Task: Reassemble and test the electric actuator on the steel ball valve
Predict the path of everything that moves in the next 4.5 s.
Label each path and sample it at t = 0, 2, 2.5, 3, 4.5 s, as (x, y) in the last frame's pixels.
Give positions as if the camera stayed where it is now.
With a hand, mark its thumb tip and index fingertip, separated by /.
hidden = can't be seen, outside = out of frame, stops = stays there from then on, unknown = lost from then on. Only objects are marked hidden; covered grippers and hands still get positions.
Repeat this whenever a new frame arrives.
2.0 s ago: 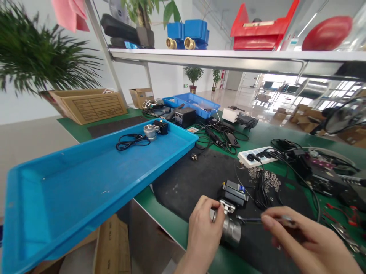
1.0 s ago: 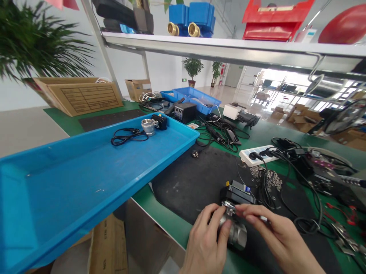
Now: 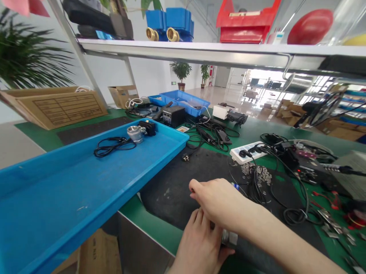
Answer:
steel ball valve with black electric actuator: (230, 233) (231, 200) (233, 195) (234, 189) (226, 208)
silver open-end wrench: hidden hidden hidden (225, 187) (246, 211)
left hand: (229, 253)/(224, 221) (221, 232)/(221, 218) unknown
right hand: (195, 197)/(197, 195) (190, 186)/(202, 203) unknown

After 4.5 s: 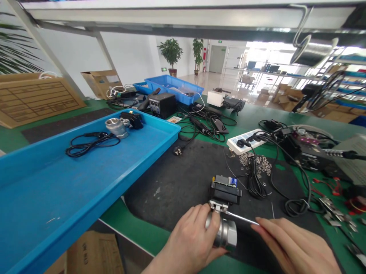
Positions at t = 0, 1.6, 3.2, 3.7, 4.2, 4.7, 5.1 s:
steel ball valve with black electric actuator: (223, 207) (227, 207) (274, 226) (250, 199) (242, 191) (235, 180) (239, 189)
silver open-end wrench: (249, 221) hidden (299, 249) stops
black power plug with bundled cord: (241, 143) (241, 143) (241, 143) (241, 143) (236, 140) (238, 142) (236, 137)
left hand: (225, 247)/(219, 216) (215, 224)/(217, 219) (264, 268)/(268, 248) (254, 211)/(244, 172) (241, 209)/(234, 176) (234, 169)/(228, 166) (241, 194)/(235, 168)

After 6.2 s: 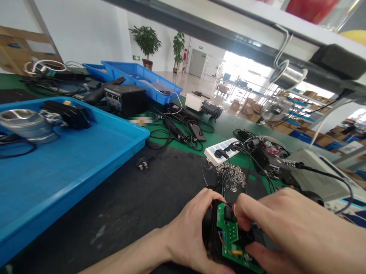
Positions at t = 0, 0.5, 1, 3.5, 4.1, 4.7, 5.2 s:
steel ball valve with black electric actuator: (232, 249) (232, 253) (232, 255) (235, 254) (234, 255) (221, 226) (216, 211)
left hand: outside/(225, 212) outside/(228, 221) outside/(228, 220) outside/(224, 223) outside/(224, 222) (226, 232)/(212, 200) (217, 201)/(209, 191)
right hand: (255, 242)/(254, 241) (257, 252)/(267, 272) (260, 252)/(257, 256) unknown

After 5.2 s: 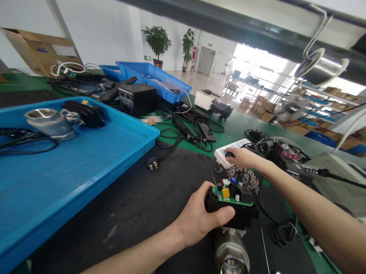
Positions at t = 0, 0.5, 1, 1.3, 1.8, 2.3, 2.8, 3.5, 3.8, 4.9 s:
steel ball valve with black electric actuator: (231, 222) (231, 221) (230, 222) (231, 222) (234, 227) (235, 227) (235, 230) (236, 233) (235, 233) (229, 232)
black power plug with bundled cord: (229, 157) (229, 155) (231, 152) (243, 151) (303, 209) (302, 220) (300, 221) (298, 218) (297, 217) (291, 217)
left hand: (233, 211)/(221, 198) (234, 214)/(222, 196) (234, 216)/(221, 197) (234, 214)/(222, 197) (236, 213)/(224, 199) (237, 213)/(225, 199) (238, 218)/(225, 199) (239, 223)/(227, 201) (238, 221)/(225, 202) (232, 204)/(222, 204)
right hand: (226, 159)/(227, 152) (227, 159)/(227, 155) (231, 154)/(228, 153) (246, 155)/(240, 147) (294, 217)/(306, 199) (294, 222)/(307, 210) (291, 223)/(305, 211) unknown

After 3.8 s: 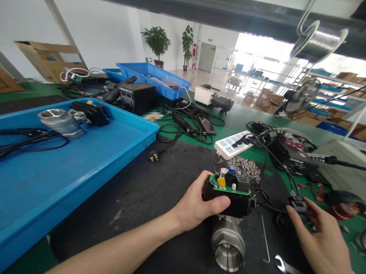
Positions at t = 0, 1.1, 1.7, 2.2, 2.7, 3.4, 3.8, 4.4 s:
steel ball valve with black electric actuator: (228, 213) (222, 212) (221, 220) (222, 221) (221, 222) (224, 217) stops
black power plug with bundled cord: (298, 204) (290, 201) stops
left hand: (230, 201)/(219, 187) (224, 187)/(217, 189) (227, 199)/(218, 189) (230, 199)/(219, 189) (230, 200)/(220, 189) (229, 196)/(222, 188) stops
right hand: (288, 210)/(304, 199) (293, 199)/(294, 190) (233, 187)/(233, 182) (234, 188)/(244, 176) (235, 188)/(244, 172) (232, 185)/(242, 170) (233, 182)/(244, 171) (236, 184)/(245, 173)

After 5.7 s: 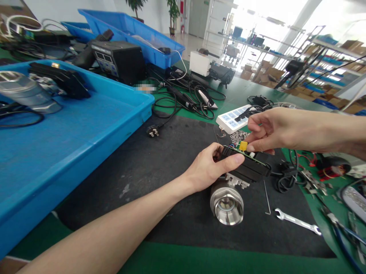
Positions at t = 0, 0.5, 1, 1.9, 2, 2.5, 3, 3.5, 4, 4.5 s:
steel ball valve with black electric actuator: (235, 178) (235, 175) (235, 176) (235, 176) (234, 178) (261, 205) (265, 208) (266, 200) stops
left hand: (243, 158)/(231, 157) (241, 154)/(230, 157) (242, 155)/(232, 158) (238, 153)/(228, 158) (239, 155)/(229, 157) (262, 147)/(253, 148) (292, 178)/(275, 179) (285, 180)/(276, 177) (286, 180)/(277, 179) (288, 182)/(281, 181)
right hand: (250, 151)/(262, 136) (246, 147)/(257, 140) (246, 147)/(259, 140) (254, 134)/(265, 129) (267, 140)/(276, 132) (269, 191)/(261, 163) (275, 192)/(267, 171) (278, 189)/(266, 172) stops

